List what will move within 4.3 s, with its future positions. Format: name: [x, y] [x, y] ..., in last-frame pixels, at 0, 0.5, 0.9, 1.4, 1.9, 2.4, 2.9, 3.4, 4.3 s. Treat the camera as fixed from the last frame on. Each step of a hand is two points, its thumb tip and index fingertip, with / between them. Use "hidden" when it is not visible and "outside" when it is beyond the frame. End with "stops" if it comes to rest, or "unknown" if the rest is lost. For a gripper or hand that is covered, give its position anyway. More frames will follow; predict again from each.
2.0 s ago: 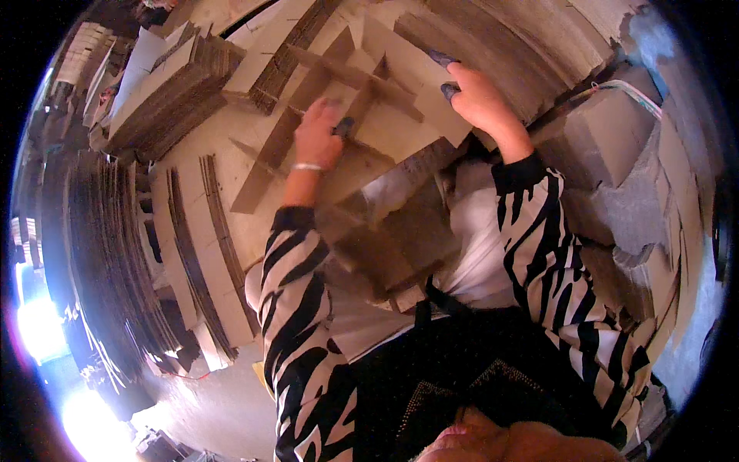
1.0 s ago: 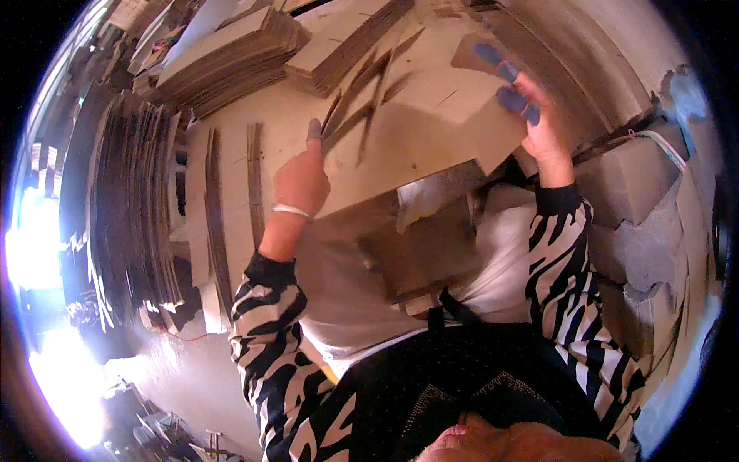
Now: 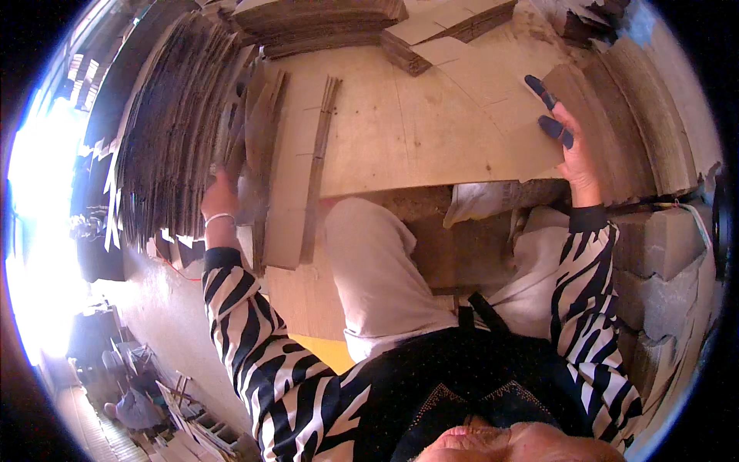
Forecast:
cardboard divider grid: [234, 133] [249, 150] stops
short slotted cardboard strip: [487, 98] [485, 107] [491, 111] [481, 111] [420, 98] [418, 108] [428, 116] [416, 112] [464, 109]
long slotted cardboard strip: [293, 167] [293, 167] [293, 167] [307, 157] [423, 149] [435, 162] [439, 170] [439, 164] [447, 145]
long slotted cardboard strip: hidden hidden hidden hidden [304, 157] [304, 157] [304, 158] [396, 142] [413, 124]
left hand: [228, 188]/[222, 174] [258, 196]/[250, 182] [252, 173]/[243, 164] [323, 141]/[320, 134] [411, 153]/[418, 148] [438, 156]/[437, 153] [323, 141]/[314, 133] [382, 130]/[386, 123] [339, 191]/[330, 173]
right hand: [559, 117]/[549, 102] [538, 120]/[529, 104] [516, 149]/[516, 133] [517, 161]/[514, 149] [483, 146]/[478, 140] [484, 150]/[480, 141] [484, 151]/[475, 136] [476, 150]/[466, 141] [575, 178]/[587, 162]

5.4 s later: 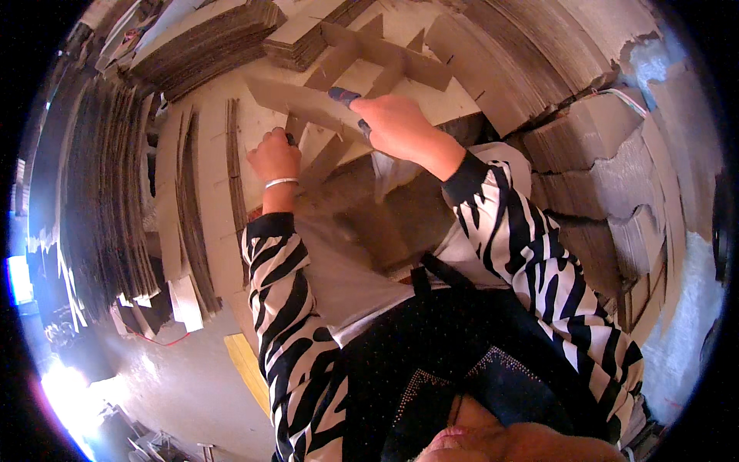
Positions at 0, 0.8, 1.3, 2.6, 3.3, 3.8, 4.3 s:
long slotted cardboard strip: [360, 110] [368, 110] [363, 115] [379, 109] [366, 121] [370, 114] [372, 115]
long slotted cardboard strip: [314, 87] [315, 91] [315, 91] [330, 83] [316, 97] [326, 86] [329, 85]
short slotted cardboard strip: [309, 106] [309, 115] [315, 121] [338, 134] [329, 141] [330, 142] [335, 143]
short slotted cardboard strip: hidden hidden [470, 75] [470, 67] [369, 66] [352, 69] [361, 84]
left hand: [285, 145]/[283, 140] [327, 164]/[328, 152] [277, 143]/[276, 137] [298, 123]/[280, 107] [303, 116]/[297, 101] [305, 115]/[298, 101] [305, 109]/[292, 94]
right hand: [373, 126]/[360, 113] [379, 152]/[370, 145] [386, 157]/[376, 151] [508, 108]/[515, 89] [423, 82]/[419, 68] [418, 106]/[405, 94] [420, 116]/[413, 106]

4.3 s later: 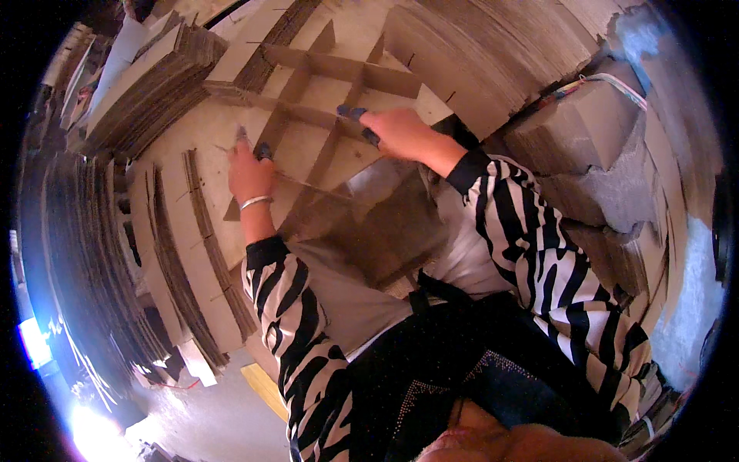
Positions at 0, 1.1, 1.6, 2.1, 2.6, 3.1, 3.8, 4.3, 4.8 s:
short slotted cardboard strip: hidden [454, 51] [339, 102] [321, 108] [336, 105] [344, 100] [314, 109] [240, 146] [266, 147]
long slotted cardboard strip: hidden [191, 262] [191, 262] [184, 206] [203, 247] [203, 247] [197, 236] [287, 179] [304, 184]
left hand: [258, 153]/[242, 139] [140, 300]/[121, 278] [184, 314]/[170, 298] [205, 209]/[198, 207] [124, 198]/[137, 195] [111, 202]/[117, 194] [205, 211]/[200, 211] [277, 170]/[279, 173] [300, 170]/[301, 172]
right hand: [382, 136]/[372, 126] [499, 80]/[503, 68] [401, 110]/[390, 100] [390, 140]/[377, 130] [421, 143]/[406, 131] [436, 130]/[419, 116] [373, 142]/[360, 133] [329, 158]/[312, 154] [335, 157]/[320, 148]

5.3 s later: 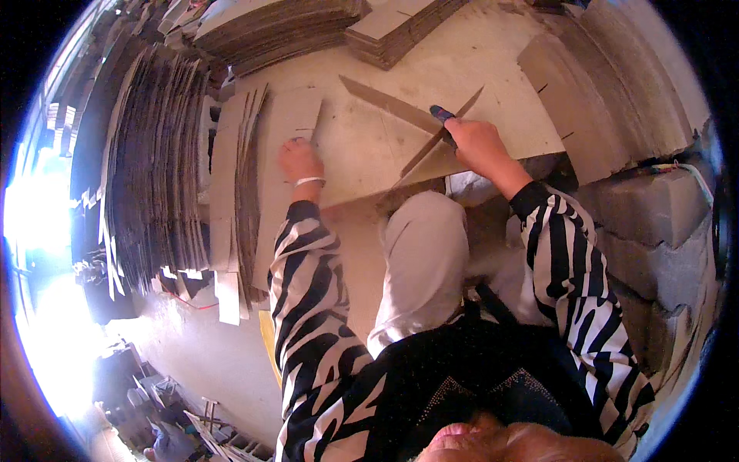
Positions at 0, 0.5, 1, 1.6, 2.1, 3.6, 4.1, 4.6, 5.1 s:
short slotted cardboard strip: [395, 107] [375, 106] [395, 102] [431, 95] [441, 66] [457, 78] [463, 74] [462, 84] [467, 77]
long slotted cardboard strip: [418, 158] [417, 159] [431, 153] [431, 144] [439, 122] [445, 139] [445, 140] [444, 136] [452, 142]
long slotted cardboard strip: [283, 173] [371, 156] [367, 134] [388, 135] [393, 119] [391, 122] [396, 118] [390, 130] [392, 122]
short slotted cardboard strip: hidden hidden [554, 99] [536, 79] [554, 75] [376, 157] [386, 146] [382, 161] [400, 163]
left hand: [307, 153]/[300, 146] [354, 133]/[358, 127] [361, 116]/[358, 118] [316, 205]/[310, 184] [351, 179]/[351, 169] [360, 202]/[357, 190] [363, 180]/[360, 170] [396, 199]/[396, 185] [354, 166]/[351, 160]
right hand: [464, 142]/[455, 131] [452, 143]/[445, 137] [469, 143]/[454, 130] [522, 106]/[527, 94] [568, 123]/[569, 110] [460, 179]/[444, 170] [465, 184]/[450, 172] [457, 189]/[445, 179] [460, 193]/[450, 182]

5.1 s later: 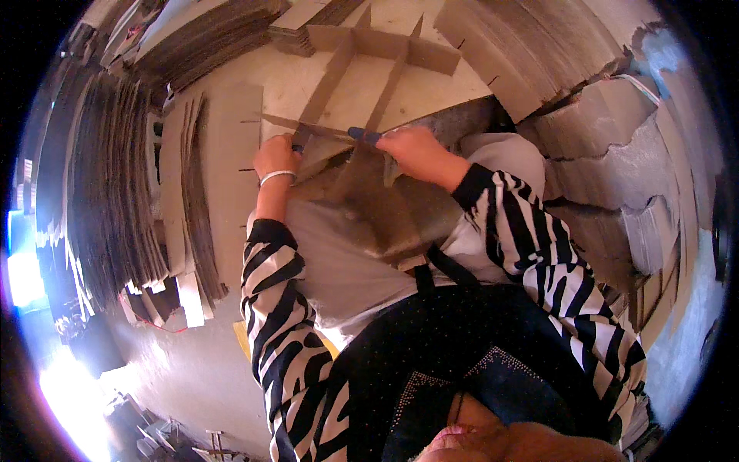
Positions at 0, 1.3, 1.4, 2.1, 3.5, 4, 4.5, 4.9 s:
short slotted cardboard strip: [383, 45] [373, 33] [371, 34] [396, 46] hidden hidden hidden hidden
long slotted cardboard strip: [379, 110] [368, 117] [366, 118] [378, 104] hidden hidden hidden hidden
long slotted cardboard strip: [318, 102] [319, 88] [318, 91] [328, 81] hidden hidden hidden hidden
short slotted cardboard strip: [323, 131] [336, 142] [335, 144] [338, 140] hidden hidden hidden hidden
short slotted cardboard strip: [485, 58] [364, 57] [362, 57] [357, 74] hidden hidden hidden hidden
short slotted cardboard strip: hidden hidden hidden hidden [474, 42] [377, 62] [355, 70] [280, 103]
long slotted cardboard strip: [231, 185] [231, 185] [231, 185] [231, 185] [231, 185] [231, 185] [298, 159] [321, 153]
left hand: [289, 151]/[286, 147] [303, 112]/[297, 94] [303, 113]/[297, 95] [307, 109]/[298, 96] [183, 240]/[178, 235] [239, 173]/[228, 163] [306, 180]/[297, 170] [302, 162]/[307, 152]
right hand: [395, 155]/[382, 146] [420, 75]/[414, 62] [424, 75]/[417, 62] [413, 108]/[406, 100] [522, 72]/[520, 59] [425, 89]/[419, 80] [403, 98]/[395, 90] [370, 116]/[356, 109]

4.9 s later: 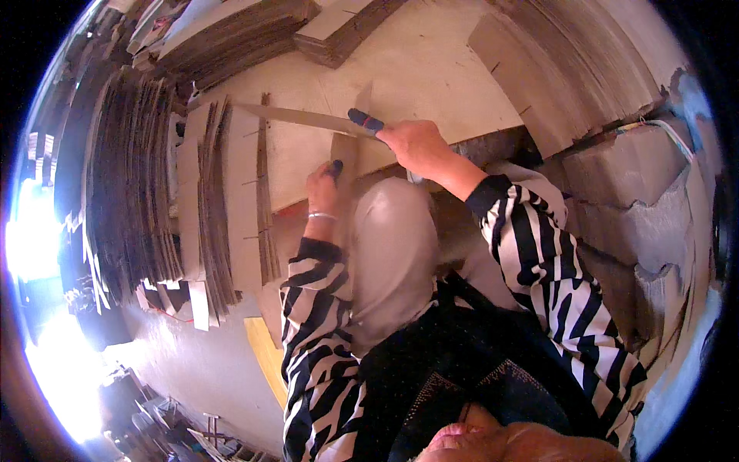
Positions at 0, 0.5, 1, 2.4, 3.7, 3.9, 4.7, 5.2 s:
short slotted cardboard strip: [306, 118] [357, 101] [329, 109] [422, 74] [418, 54] [431, 50] stops
long slotted cardboard strip: [345, 167] [377, 165] [368, 161] [398, 124] [350, 155] [364, 150] [363, 150] [370, 142]
long slotted cardboard strip: [244, 191] [244, 191] [252, 152] [368, 104] [328, 136] [334, 129] [331, 127] [313, 132]
short slotted cardboard strip: hidden hidden [504, 86] [525, 70] [341, 119] [349, 111] [343, 111] [339, 119]
left hand: [326, 173]/[332, 163] [334, 148]/[330, 138] [267, 162]/[263, 158] [313, 178]/[301, 160] [314, 150]/[311, 146] [324, 142]/[320, 138] [326, 148]/[322, 139] [342, 152]/[340, 138]
right hand: [396, 140]/[382, 131] [411, 139]/[400, 129] [406, 135]/[391, 124] [553, 117]/[557, 98] [411, 127]/[395, 110] [407, 119]/[394, 103] [401, 121]/[384, 106] [399, 137]/[384, 127]

